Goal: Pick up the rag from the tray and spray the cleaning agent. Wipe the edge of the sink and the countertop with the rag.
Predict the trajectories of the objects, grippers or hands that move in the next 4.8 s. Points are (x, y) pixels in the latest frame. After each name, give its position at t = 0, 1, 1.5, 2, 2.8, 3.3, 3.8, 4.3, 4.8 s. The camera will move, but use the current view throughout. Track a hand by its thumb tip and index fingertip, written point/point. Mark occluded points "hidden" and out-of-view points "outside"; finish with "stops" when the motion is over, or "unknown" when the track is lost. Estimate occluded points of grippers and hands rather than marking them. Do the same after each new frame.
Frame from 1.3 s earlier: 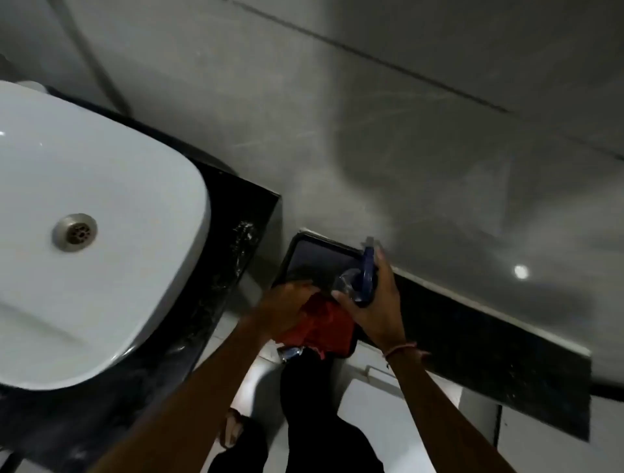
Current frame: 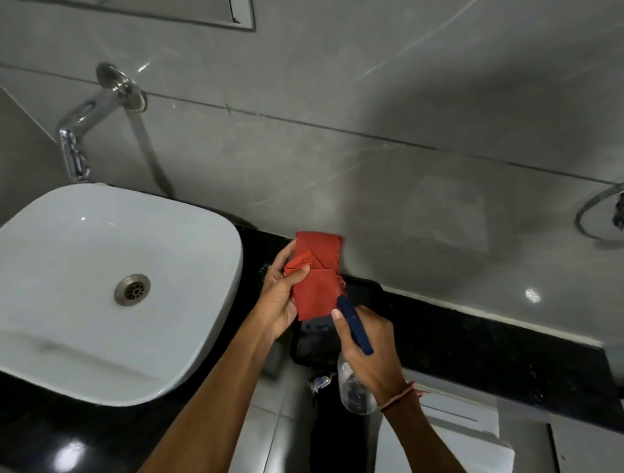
red rag: (317, 276) (314, 286) (350, 315) (280, 253) (253, 309) (250, 321) (244, 328) (171, 468) (177, 439)
clear spray bottle with blue trigger: (356, 361) (371, 300) stops
left hand: (311, 270)/(303, 242) (305, 276)/(296, 262) (343, 295)/(330, 279) (108, 350)/(102, 329) (116, 364)/(135, 323) (119, 363)/(140, 320) (119, 361)/(137, 317) (151, 461)/(149, 419) (209, 455)/(206, 412)
right hand: (335, 309)/(346, 328) (346, 291)/(370, 269) (446, 411)/(393, 387) (258, 244)/(269, 243) (247, 301)/(252, 279) (249, 304)/(253, 279) (244, 318)/(244, 295) (228, 346)/(229, 330) (72, 398)/(100, 347)

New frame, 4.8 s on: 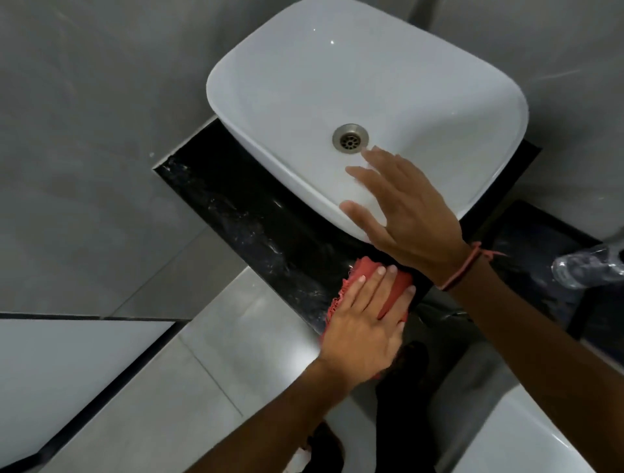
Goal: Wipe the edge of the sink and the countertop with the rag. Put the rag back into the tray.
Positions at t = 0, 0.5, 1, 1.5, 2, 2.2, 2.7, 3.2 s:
red rag: (369, 295) (231, 192) (209, 194) (247, 198) (270, 256) (338, 313) (371, 354) (437, 335)
left hand: (399, 323)/(403, 284) (237, 209)/(251, 181) (231, 202)/(219, 174) (247, 216)/(264, 190) (294, 276)/(290, 239) (374, 341)/(364, 300) (366, 339)/(362, 282) (432, 338)/(408, 309)
right hand: (344, 203)/(354, 171) (331, 221)/(340, 164) (331, 218)/(340, 164) (333, 221)/(341, 167) (336, 215)/(343, 160) (336, 213)/(346, 157) (445, 341)/(440, 336) (437, 337)/(437, 323)

